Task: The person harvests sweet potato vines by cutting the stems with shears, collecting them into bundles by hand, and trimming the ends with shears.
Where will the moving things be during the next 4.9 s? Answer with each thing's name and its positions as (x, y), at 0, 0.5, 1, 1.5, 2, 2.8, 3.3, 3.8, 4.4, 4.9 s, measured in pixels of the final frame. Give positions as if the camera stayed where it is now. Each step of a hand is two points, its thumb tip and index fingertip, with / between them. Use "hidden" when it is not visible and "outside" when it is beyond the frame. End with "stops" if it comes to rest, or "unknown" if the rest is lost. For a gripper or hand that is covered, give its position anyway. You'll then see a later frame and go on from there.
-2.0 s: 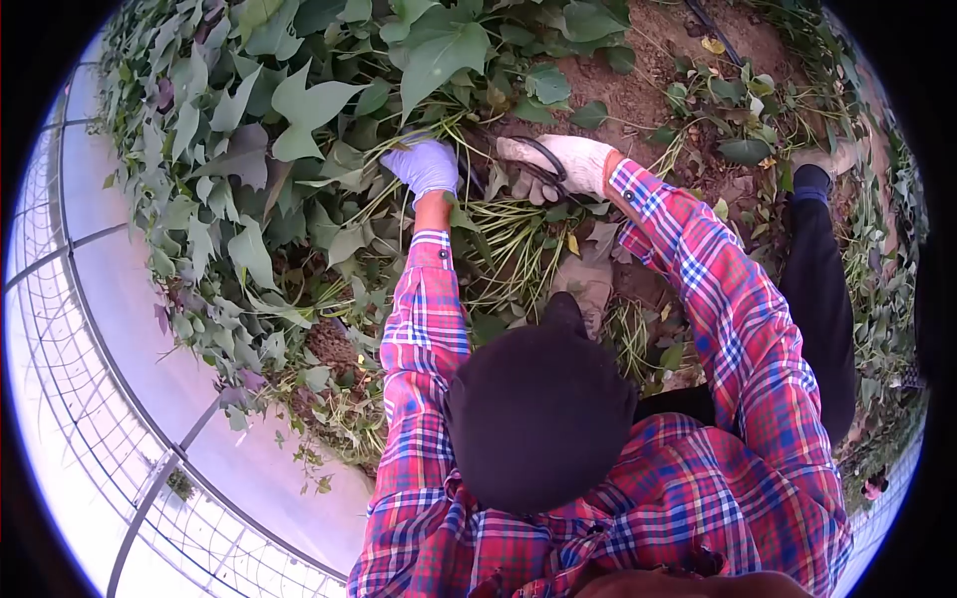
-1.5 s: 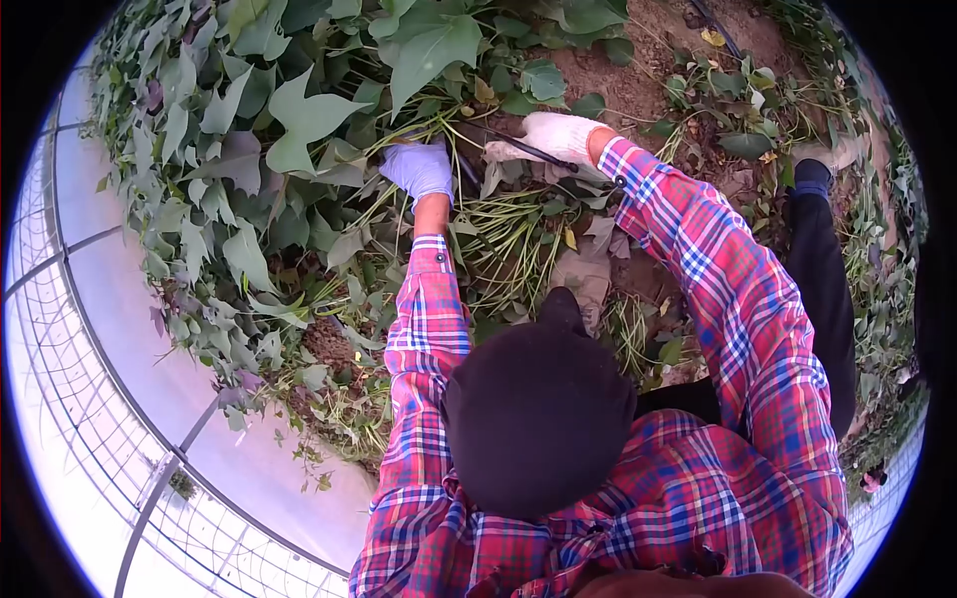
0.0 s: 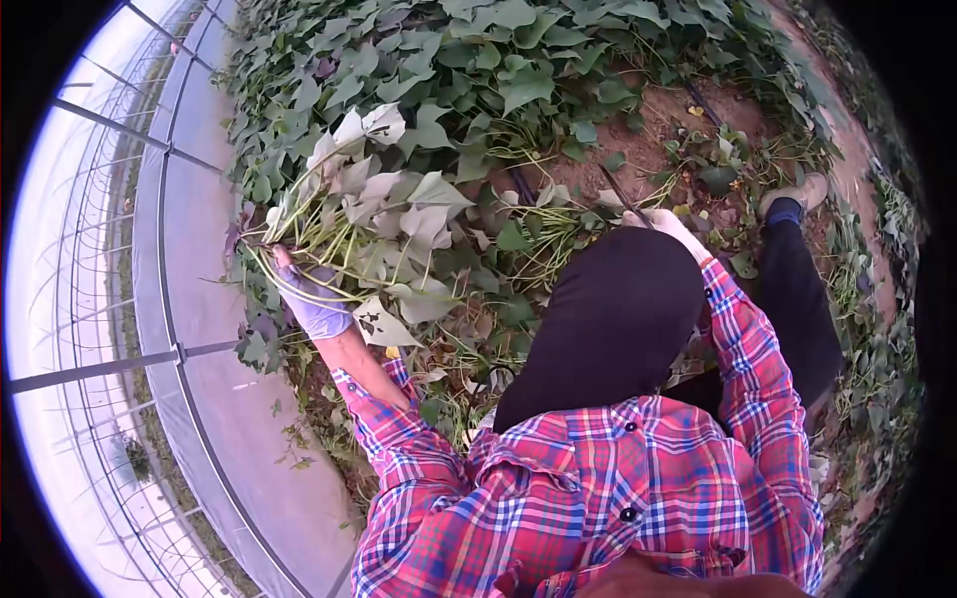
black metal shears: (625, 202) (608, 172) (553, 166) (552, 167) (570, 163) (610, 144) (589, 161) (586, 155) (585, 164) (559, 100)
bundle of sweet potato vines: (356, 227) (441, 162) (491, 158) (493, 200) (503, 189) (514, 140) (515, 158) stops
left hand: (274, 250)/(284, 225) (443, 164)/(438, 151) (505, 154)/(501, 147) (518, 209)/(518, 203) (530, 194)/(521, 185) (529, 140)/(519, 128) (535, 163)/(523, 148) stops
right hand: (624, 216)/(626, 233) (597, 169)/(599, 188) (556, 173)/(567, 174) (564, 179)/(572, 179) (577, 170)/(586, 171) (601, 141)/(601, 156) (581, 161)/(609, 178) (573, 152)/(599, 178) (576, 164)/(597, 181) (577, 106)/(568, 89)

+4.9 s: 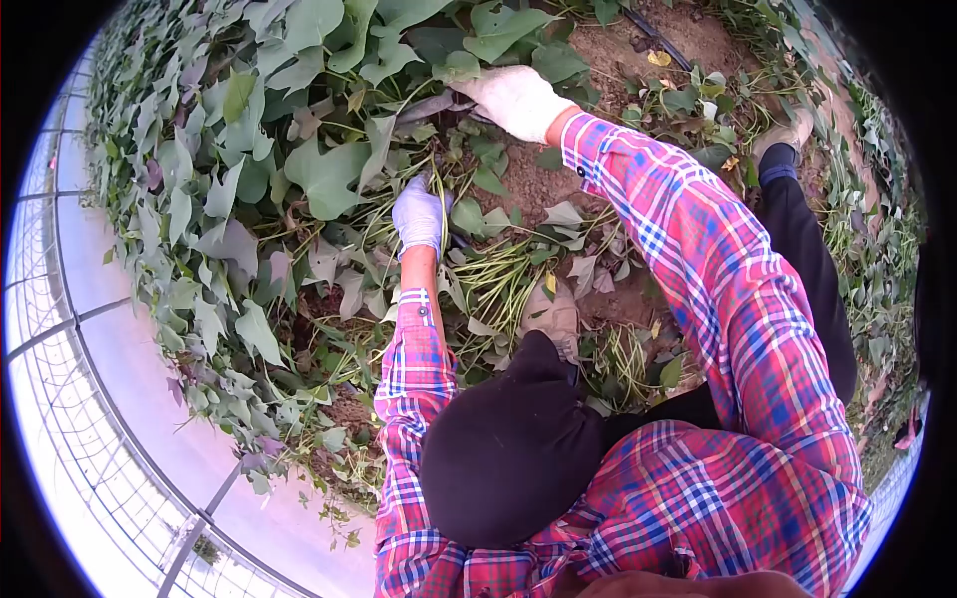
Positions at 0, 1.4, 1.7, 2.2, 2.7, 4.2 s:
black metal shears: (453, 102) (573, 333) (519, 349) (462, 185) (455, 204) (487, 151)
bundle of sweet potato vines: (423, 191) (478, 358) (443, 372) (346, 400) (402, 198) (406, 216)
left hand: (447, 194)/(429, 176) (493, 365)/(463, 299) (435, 385)/(422, 361) (309, 412)/(297, 402) (402, 187)/(391, 188) (388, 181)/(366, 178)
right hand: (484, 101)/(462, 79) (581, 369)/(585, 355) (529, 368)/(518, 364) (449, 195)/(456, 207) (470, 210)/(472, 198) (498, 173)/(521, 157)

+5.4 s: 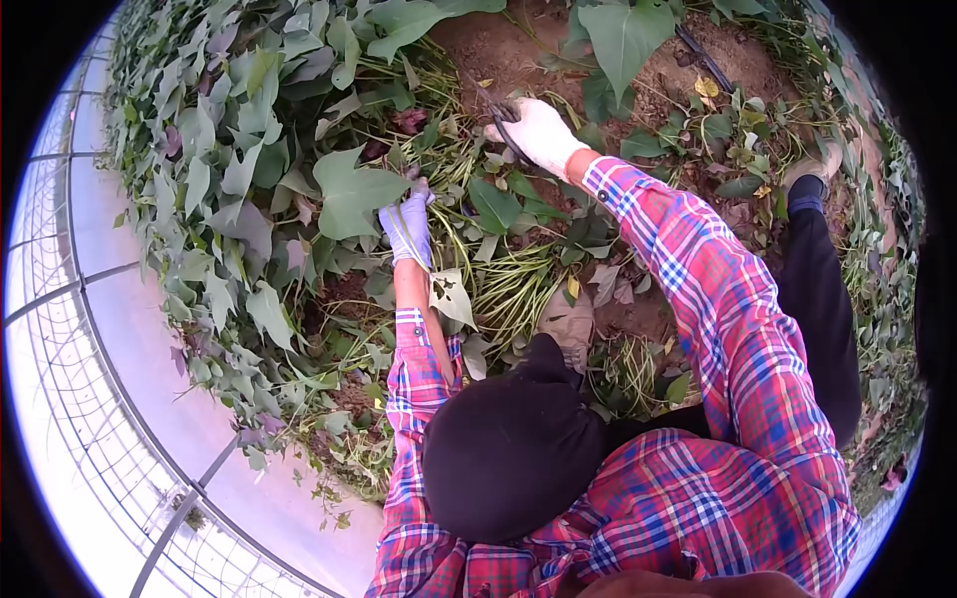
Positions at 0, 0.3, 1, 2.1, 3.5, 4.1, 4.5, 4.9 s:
black metal shears: (496, 115) (484, 95) (453, 100) (519, 131) (503, 156) (511, 162) (450, 137) (468, 138)
bundle of sweet potato vines: (429, 217) (416, 230) (416, 227) (436, 208) (490, 210) stops
left hand: (423, 180)/(408, 169) (402, 184)/(396, 171) (395, 184)/(396, 178) (451, 184)/(438, 175) (515, 219)/(501, 203) stops
right hand: (491, 130)/(504, 129) (477, 103)/(489, 96) (454, 107)/(469, 107) (521, 145)/(542, 139) (494, 170)/(549, 168) (511, 174)/(547, 163) (484, 136)/(458, 115) (497, 125)/(464, 119)

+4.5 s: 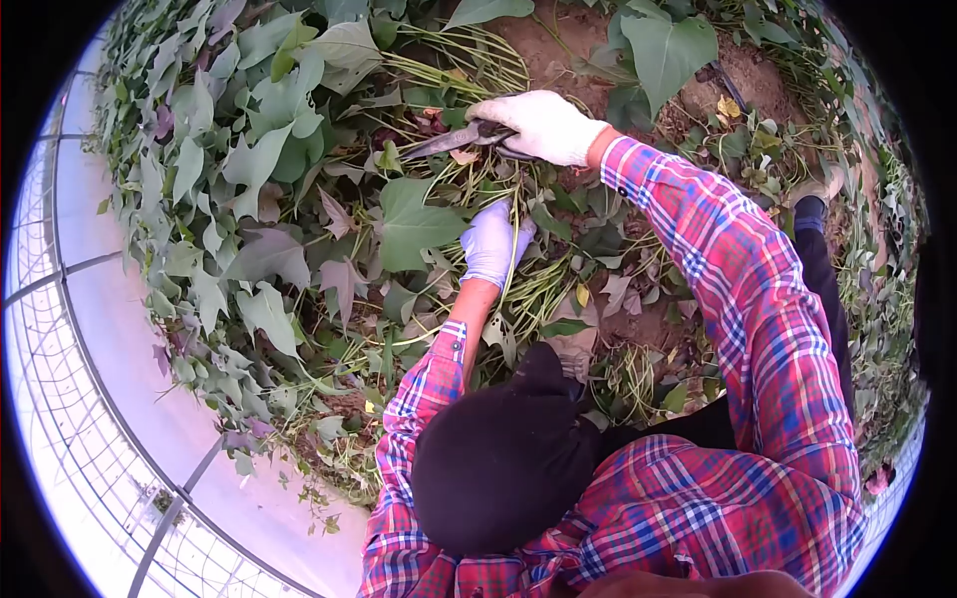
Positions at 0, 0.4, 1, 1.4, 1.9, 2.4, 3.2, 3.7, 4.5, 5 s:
black metal shears: (471, 135) (486, 137) (762, 165) (881, 464) (854, 488) (883, 424) (909, 395) hidden outside outside
bundle of sweet potato vines: (501, 212) (498, 209) (521, 214) (822, 482) (851, 518) (875, 442) (197, 337) outside outside outside
left hand: (531, 224)/(513, 207) (525, 220)/(509, 204) (543, 227)/(542, 193) (831, 505)/(855, 469) unknown
right hand: (507, 136)/(481, 112) (518, 125)/(483, 116) (742, 201)/(720, 176) (834, 508)/(849, 453) (822, 532)/(889, 446) (855, 465)/(916, 377) (907, 399)/(915, 371) unknown

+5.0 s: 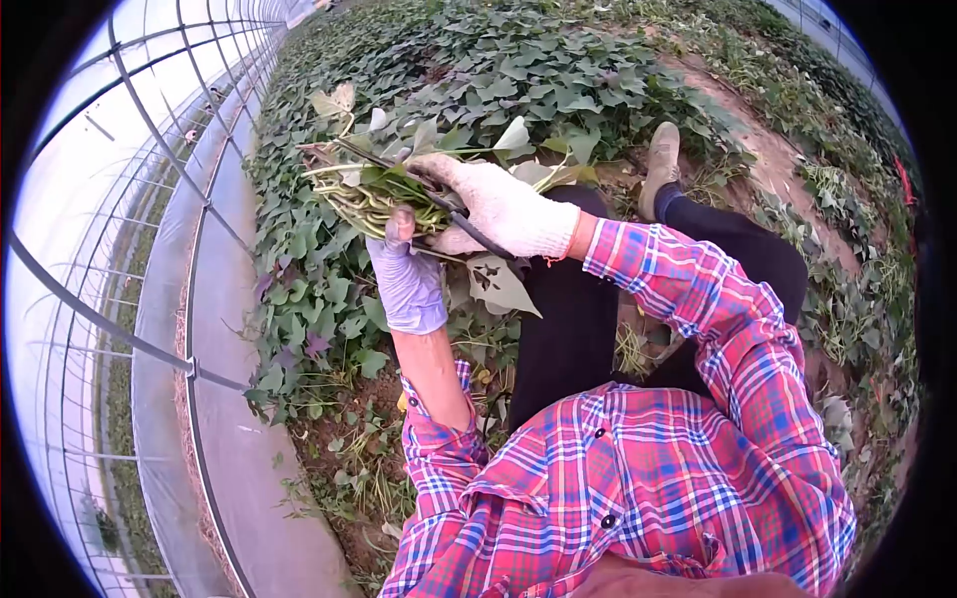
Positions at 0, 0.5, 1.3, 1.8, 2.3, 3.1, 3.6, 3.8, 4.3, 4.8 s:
black metal shears: (434, 199) (465, 153) (611, 105) (514, 121) (464, 177) (507, 220) (512, 221) (522, 197) (537, 177) (549, 216)
bundle of sweet potato vines: (396, 191) (379, 172) (390, 99) (423, 149) (388, 181) outside (445, 597) (445, 597) (445, 597) hidden
left hand: (402, 213)/(384, 183) (382, 169)/(383, 149) outside (419, 104)/(412, 99) (371, 211)/(356, 205) outside/(421, 595) (509, 596)/(505, 592) outside/(496, 594) (389, 517)/(380, 507) (486, 209)/(490, 211)
right hand: (434, 241)/(416, 175) (452, 177)/(436, 143) (606, 108)/(587, 116) (505, 131)/(510, 136) (453, 191)/(452, 194) (515, 228)/(516, 224) (521, 235)/(520, 228) (525, 213)/(530, 207) (537, 192)/(530, 186) (557, 215)/(556, 217)

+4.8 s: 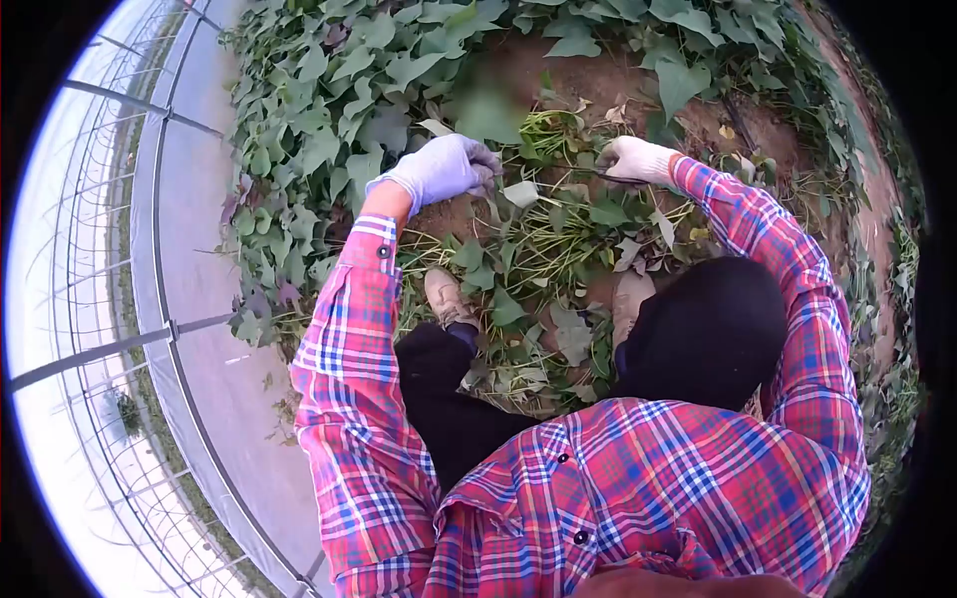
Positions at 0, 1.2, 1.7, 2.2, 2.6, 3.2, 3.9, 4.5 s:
black metal shears: (594, 172) (609, 147) (630, 153) (619, 185) (654, 134) (606, 157) (607, 160) (664, 169)
leafy sweet potato vine sprig: hidden hidden hidden hidden hidden hidden (622, 139) (607, 156)
left hand: (489, 175)/(498, 172) (578, 190)/(579, 165) (552, 161)/(544, 137) (549, 105)/(549, 92) (573, 181)/(571, 176) (522, 162)/(529, 155) (578, 163)/(592, 156) (598, 154)/(589, 152)
right hand: (606, 177)/(603, 173) (607, 151)/(601, 157) (634, 160)/(630, 171) (615, 186)/(612, 210) (669, 133)/(653, 155) (599, 156)/(602, 174) (602, 161)/(608, 177) (676, 173)/(666, 183)

